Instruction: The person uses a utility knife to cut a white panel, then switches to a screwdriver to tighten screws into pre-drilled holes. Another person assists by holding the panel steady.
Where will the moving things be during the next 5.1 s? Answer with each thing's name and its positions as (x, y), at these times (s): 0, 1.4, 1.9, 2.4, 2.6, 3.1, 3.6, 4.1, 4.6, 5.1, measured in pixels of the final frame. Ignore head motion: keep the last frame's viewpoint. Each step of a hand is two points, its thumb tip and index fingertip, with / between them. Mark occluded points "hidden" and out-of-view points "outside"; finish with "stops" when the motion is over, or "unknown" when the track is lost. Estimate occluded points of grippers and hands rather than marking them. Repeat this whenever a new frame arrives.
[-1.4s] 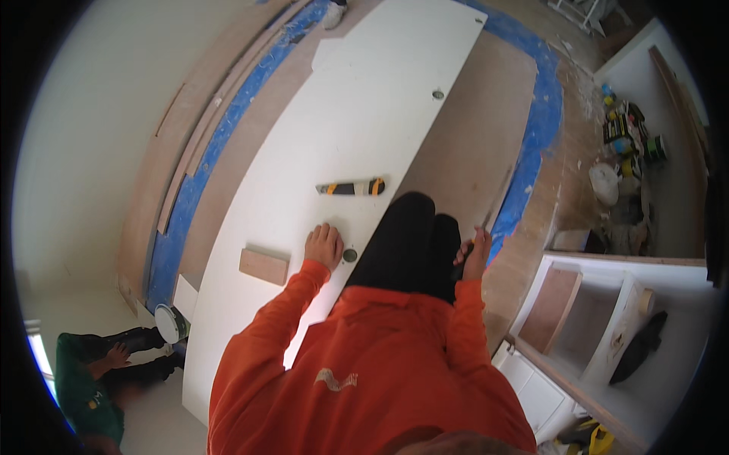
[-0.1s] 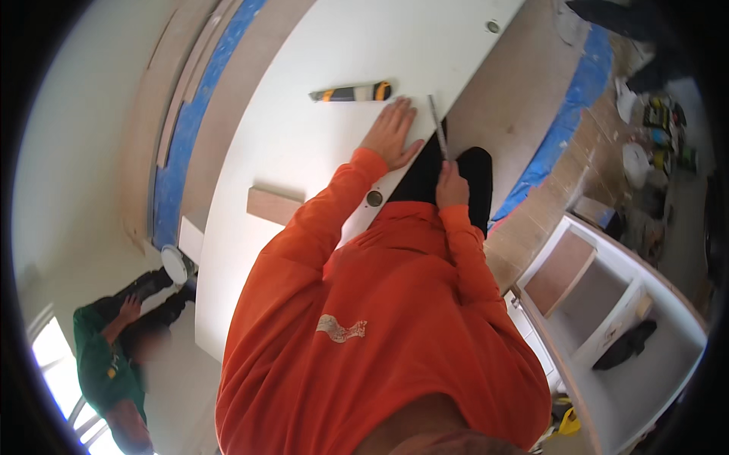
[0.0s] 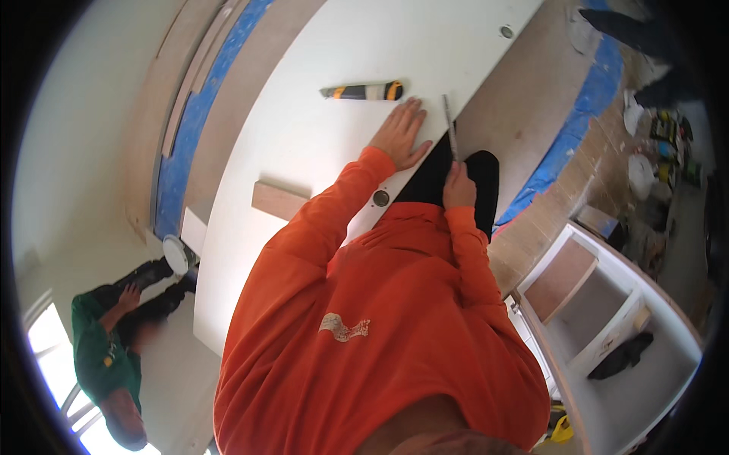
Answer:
metal hand file with black and yellow handle: (453, 143) (484, 111) (475, 117) (490, 85) (490, 65) (486, 58) (486, 53) stops
left hand: (432, 143)/(425, 113) (449, 130)/(433, 83) (450, 135)/(436, 88) (443, 130)/(427, 83) (446, 129)/(432, 84) (446, 117)/(433, 78) (415, 195)/(402, 187) (357, 242)/(357, 237) (355, 254)/(359, 250) (392, 216)/(387, 218)
right hand: (453, 162)/(454, 169) (479, 127)/(482, 136) (476, 133)/(480, 144) (478, 99)/(484, 106) (466, 73)/(486, 83) (468, 61)/(478, 64) (473, 60)/(479, 53) (476, 57)/(485, 51) (480, 57)/(485, 49) (476, 56)/(479, 52)

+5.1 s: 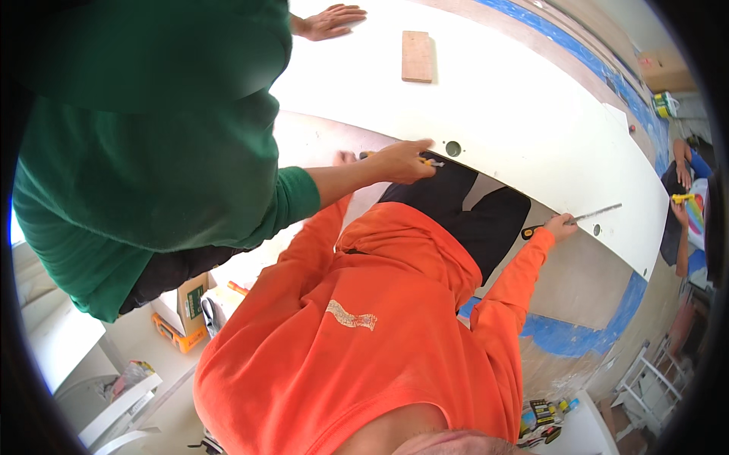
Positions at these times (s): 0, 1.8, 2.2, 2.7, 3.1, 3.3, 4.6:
metal hand file with black and yellow handle: (575, 220) (625, 243) (596, 256) (622, 262) (553, 235) (540, 239) (548, 230)
left hand: (425, 172)/(418, 167) (526, 203)/(550, 188) (526, 190)/(551, 177) (552, 209)/(570, 179) (558, 184)/(569, 166) (552, 178)/(567, 161) (565, 154)/(574, 135)
right hand: (567, 213)/(568, 216) (623, 245)/(617, 243) (593, 260)/(586, 258) (616, 265)/(604, 260) (550, 246)/(541, 246) (537, 249)/(530, 250) (548, 234)/(540, 242)

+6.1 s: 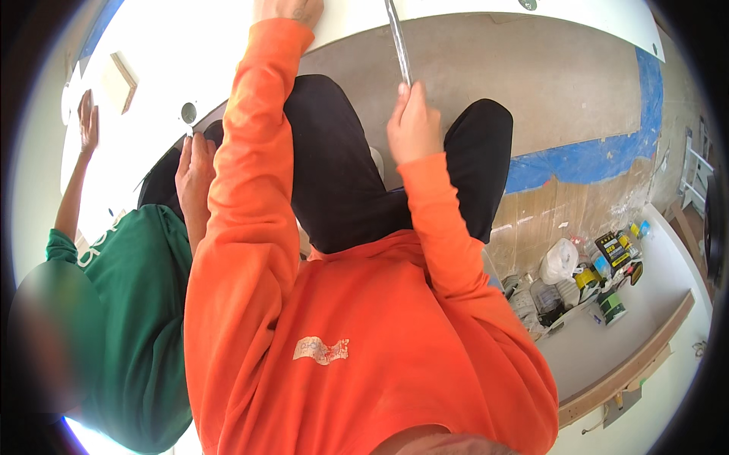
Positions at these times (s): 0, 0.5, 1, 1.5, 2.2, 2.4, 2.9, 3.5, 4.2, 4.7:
metal hand file with black and yellow handle: (404, 68) (396, 62) (403, 38) (441, 32) (416, 74) (410, 62) (441, 18) (409, 45) (420, 38) (432, 33)
right hand: (401, 81)/(406, 96) (391, 71)/(398, 87) (393, 62)/(401, 75) (424, 59)/(429, 69) (413, 85)/(419, 97) (407, 78)/(413, 87) (418, 40)/(420, 48) (405, 68)/(408, 75) (400, 63)/(406, 72) (407, 60)/(411, 67)

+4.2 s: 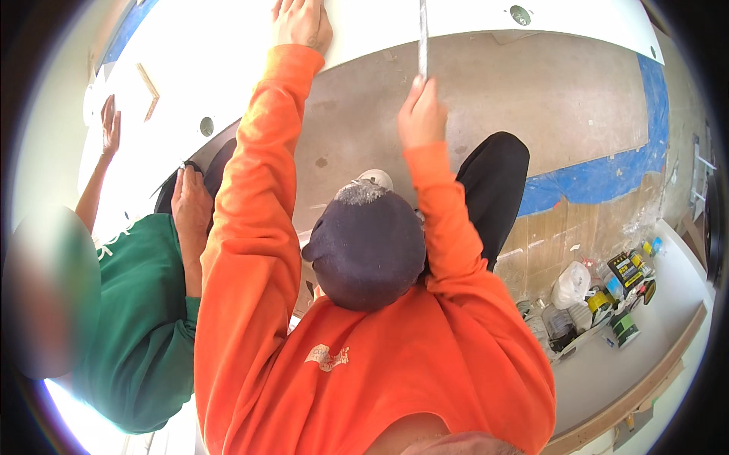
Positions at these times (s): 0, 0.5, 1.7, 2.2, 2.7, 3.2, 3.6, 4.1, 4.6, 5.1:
metal hand file with black and yellow handle: (423, 63) (433, 57) (407, 87) (435, 55) (392, 84) (422, 49) (399, 72) (441, 48) (491, 56) (482, 41)
left hand: (310, 8)/outside (313, 8)/outside (333, 53)/(342, 3) (318, 57)/outside (319, 58)/outside (319, 57)/outside (318, 60)/outside (325, 61)/outside (391, 53)/outside (395, 51)/outside
right hand: (404, 88)/(411, 96) (411, 84)/(415, 91) (411, 102)/(412, 113) (424, 77)/(425, 90) (394, 92)/(394, 101) (395, 71)/(395, 76) (391, 77)/(390, 83) (412, 65)/(408, 75) (484, 63)/(464, 65) (477, 49)/(466, 58)

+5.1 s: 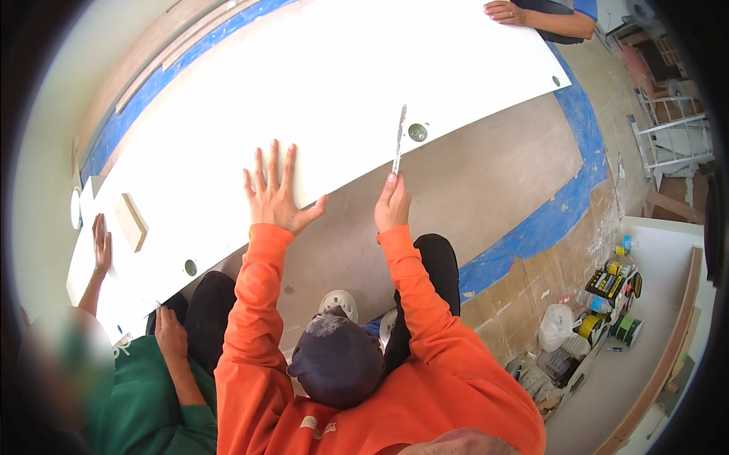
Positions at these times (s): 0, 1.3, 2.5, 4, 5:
metal hand file with black and yellow handle: (396, 163) (593, 301) (411, 94) (355, 41) (391, 137)
left hand: (326, 196)/(295, 143) (316, 166)/(298, 122) (330, 200)/(312, 157) (351, 153)/(320, 123) (337, 173)/(325, 163)
right hand: (392, 173)/(387, 181) (583, 316)/(586, 320) (419, 105)/(420, 93) (358, 45)/(362, 36) (404, 150)/(392, 148)

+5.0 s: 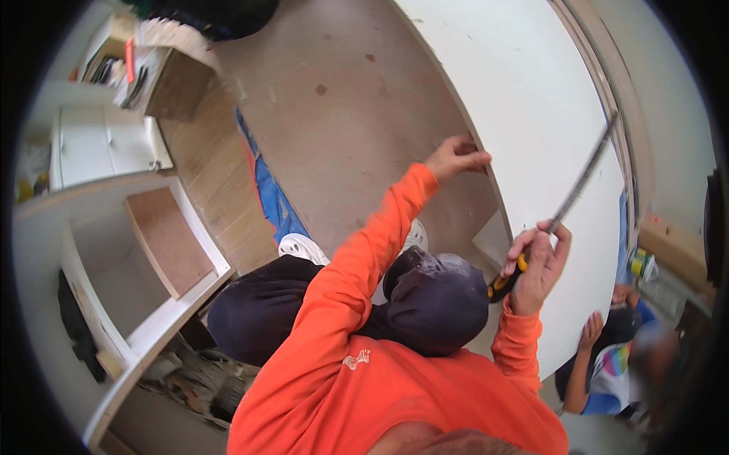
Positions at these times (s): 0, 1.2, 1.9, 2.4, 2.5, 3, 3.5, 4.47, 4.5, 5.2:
metal hand file with black and yellow handle: (555, 222) (502, 44) (455, 58) (428, 43) (419, 60) (499, 62) (497, 63) outside outside (387, 29)
left hand: (488, 156)/(490, 143) (412, 25)/(411, 33) (414, 38)/(451, 53) (375, 30)/(388, 31) (369, 24)/(371, 19) outside (378, 2)/outside (388, 12)/outside (389, 11)/outside outside
right hand: (542, 235)/(538, 222) (517, 58)/(517, 67) (459, 63)/(486, 72) (431, 48)/(441, 62) (415, 69)/(416, 84) (489, 59)/(466, 63) (501, 60)/(481, 69) outside outside (370, 24)/(361, 29)

